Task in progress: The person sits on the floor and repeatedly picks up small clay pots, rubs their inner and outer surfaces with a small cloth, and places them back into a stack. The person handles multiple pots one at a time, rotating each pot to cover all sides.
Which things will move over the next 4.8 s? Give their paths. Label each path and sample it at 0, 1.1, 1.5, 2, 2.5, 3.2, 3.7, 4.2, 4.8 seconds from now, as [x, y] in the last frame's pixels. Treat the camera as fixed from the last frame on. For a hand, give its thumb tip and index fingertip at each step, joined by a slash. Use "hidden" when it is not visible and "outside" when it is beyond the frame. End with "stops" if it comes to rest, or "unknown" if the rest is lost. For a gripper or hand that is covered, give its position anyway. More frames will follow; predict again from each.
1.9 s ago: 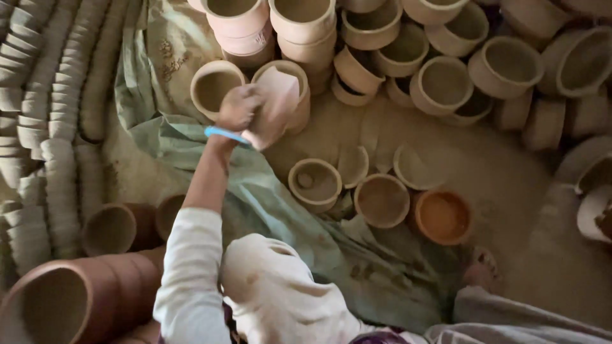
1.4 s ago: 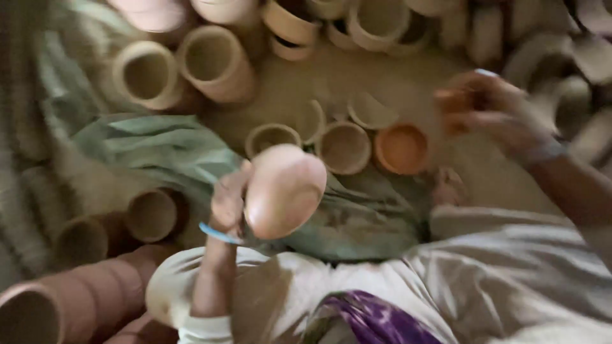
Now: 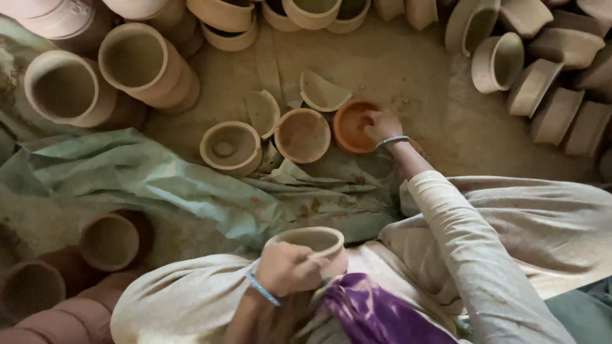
small clay pot: [311, 253] [266, 177] [272, 164] [263, 169] [248, 169] [257, 171] [262, 174] [275, 178] [253, 164]
small orange-stained cloth: [363, 122] [377, 129] [295, 166] [270, 174] [279, 173] [262, 200] [270, 218] [276, 132] [300, 164]
left hand: [323, 264]/[310, 265] [233, 199]/[239, 176] [228, 184]/[245, 163] [216, 195]/[232, 169] [202, 201]/[216, 171] [212, 199]/[230, 172] [220, 196]/[237, 174] [226, 200]/[240, 178] [212, 205]/[221, 175]
right hand: [367, 125]/[365, 111] [380, 132]/[374, 122] [303, 174]/[295, 163] [277, 186]/[270, 174] [280, 185]/[277, 170] [278, 203]/[255, 198] [281, 226]/[260, 228] [282, 147]/[269, 142] [307, 172]/[294, 165]

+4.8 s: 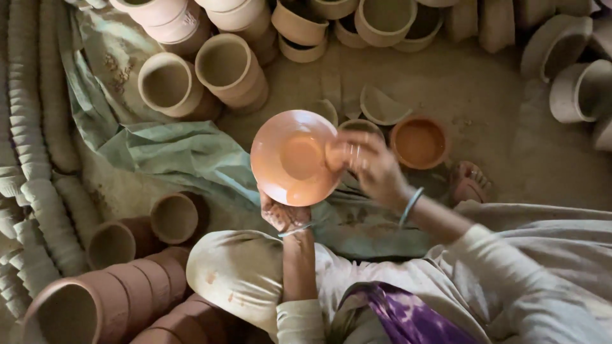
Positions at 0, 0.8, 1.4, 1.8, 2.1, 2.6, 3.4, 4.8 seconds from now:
small clay pot: [295, 158] [292, 164] [285, 152] [305, 160] [292, 157] [307, 160] [329, 175] [341, 174]
small orange-stained cloth: [337, 153] [327, 147] [313, 194] [317, 119] [327, 173] [338, 132] [339, 141] [344, 142]
left hand: [258, 190]/[267, 165] [261, 189]/[274, 171] [253, 186]/[265, 162] [264, 183]/[278, 163] [260, 185]/[274, 163] [270, 181]/[283, 162] [291, 181]/[331, 160] [299, 183]/[341, 184]
right hand: [342, 161]/[331, 153] [342, 157]/[322, 150] [324, 203]/[306, 199] [315, 127]/[310, 112] [327, 178]/[322, 162] [333, 145]/[329, 129] [343, 150]/[348, 139] [354, 159]/[337, 151]

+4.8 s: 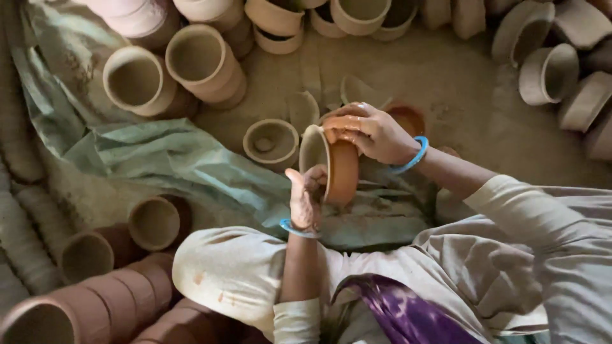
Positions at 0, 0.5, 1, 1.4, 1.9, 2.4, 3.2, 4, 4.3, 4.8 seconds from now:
small clay pot: [329, 164] [331, 166] [332, 168] [331, 172] [327, 174] [324, 173] [326, 178] [322, 170] stops
small orange-stained cloth: [335, 130] [337, 141] [338, 144] [339, 137] [337, 145] [333, 146] [333, 198] [328, 161] [331, 155] [333, 159]
left hand: [286, 174]/[329, 175] [281, 176]/[325, 179] [279, 169]/[328, 172] [286, 179]/[321, 177] [279, 175]/[318, 165] [273, 173]/[318, 158] [272, 172]/[326, 155] [265, 174]/[317, 165] [274, 174]/[318, 159] [276, 174]/[321, 159]
right hand: [344, 148]/[327, 139] [347, 158]/[331, 150] [348, 158]/[332, 153] [351, 155]/[330, 150] [350, 164]/[332, 157] [347, 156]/[329, 152] [346, 207]/[326, 200] [345, 184]/[323, 177] [343, 177]/[324, 172] [344, 176]/[327, 171]

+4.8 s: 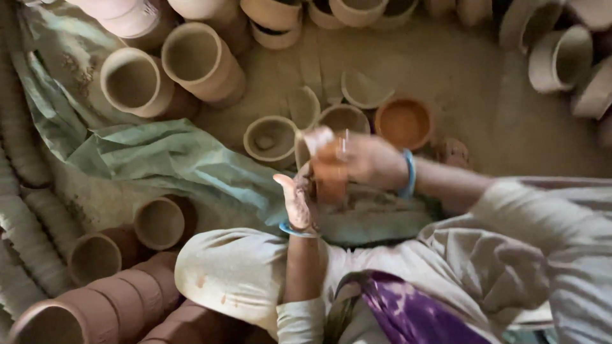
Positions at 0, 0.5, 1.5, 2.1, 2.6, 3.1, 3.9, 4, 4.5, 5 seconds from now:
small clay pot: [322, 167] [323, 171] [321, 169] [332, 175] [323, 178] [320, 172] [324, 108] [326, 107] [333, 131] [340, 133]
small orange-stained cloth: [327, 160] [327, 169] [328, 197] [339, 134] [335, 136] [352, 121] [393, 62] [392, 62] [371, 66] [337, 98]
left hand: [272, 176]/[318, 158] [273, 174]/[319, 159] [270, 174]/[323, 157] [274, 179]/[324, 168] [272, 188]/[313, 173] [270, 171]/[309, 162] [325, 97]/[327, 96] [326, 96]/[321, 96] [339, 153]/[344, 148] [335, 172]/[323, 158]
right hand: [339, 176]/[321, 172] [342, 181]/[323, 180] [344, 207]/[322, 204] [344, 147]/[331, 138] [342, 148]/[327, 137] [356, 135]/[346, 121] [400, 70]/[394, 50] [401, 69]/[394, 50] [384, 72]/[378, 55] [338, 96]/[337, 87]

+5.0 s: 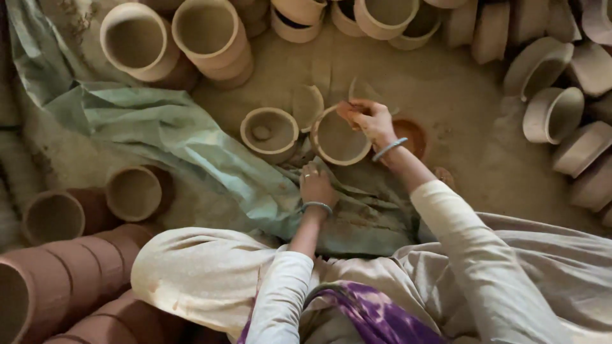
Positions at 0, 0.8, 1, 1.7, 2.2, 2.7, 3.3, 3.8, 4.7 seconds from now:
small orange-stained cloth: [347, 113] [369, 114] [317, 140] [340, 168] [301, 116] [342, 134] [303, 117] [304, 177] [368, 133]
left hand: [328, 185]/[320, 168] [309, 174]/[314, 158] [262, 169]/[274, 142] [185, 162]/[192, 130] [190, 163]/[196, 133] [191, 164]/[197, 134] [198, 165]/[205, 136] [198, 163]/[206, 133] [244, 160]/[252, 135]
right hand: [349, 111]/[350, 102] [375, 130]/[361, 120] [321, 156]/[310, 150] [342, 178]/[335, 163] [299, 123]/[301, 110] [347, 150]/[338, 140] [306, 130]/[301, 123] [309, 180]/[303, 167] [372, 157]/[369, 152]

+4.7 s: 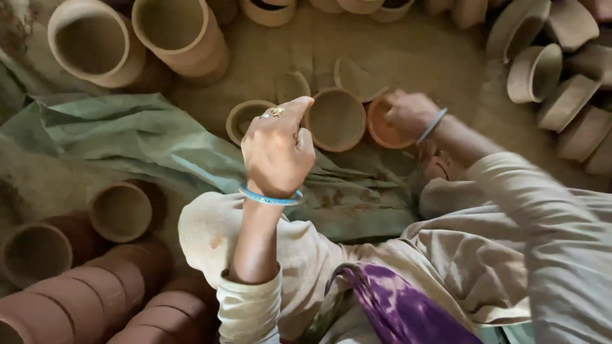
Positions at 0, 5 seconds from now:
small clay pot: [92, 41] [269, 152]
left hand: [297, 129]/[308, 99] [212, 141]/[226, 134]
right hand: [396, 128]/[392, 122] [595, 10]/outside

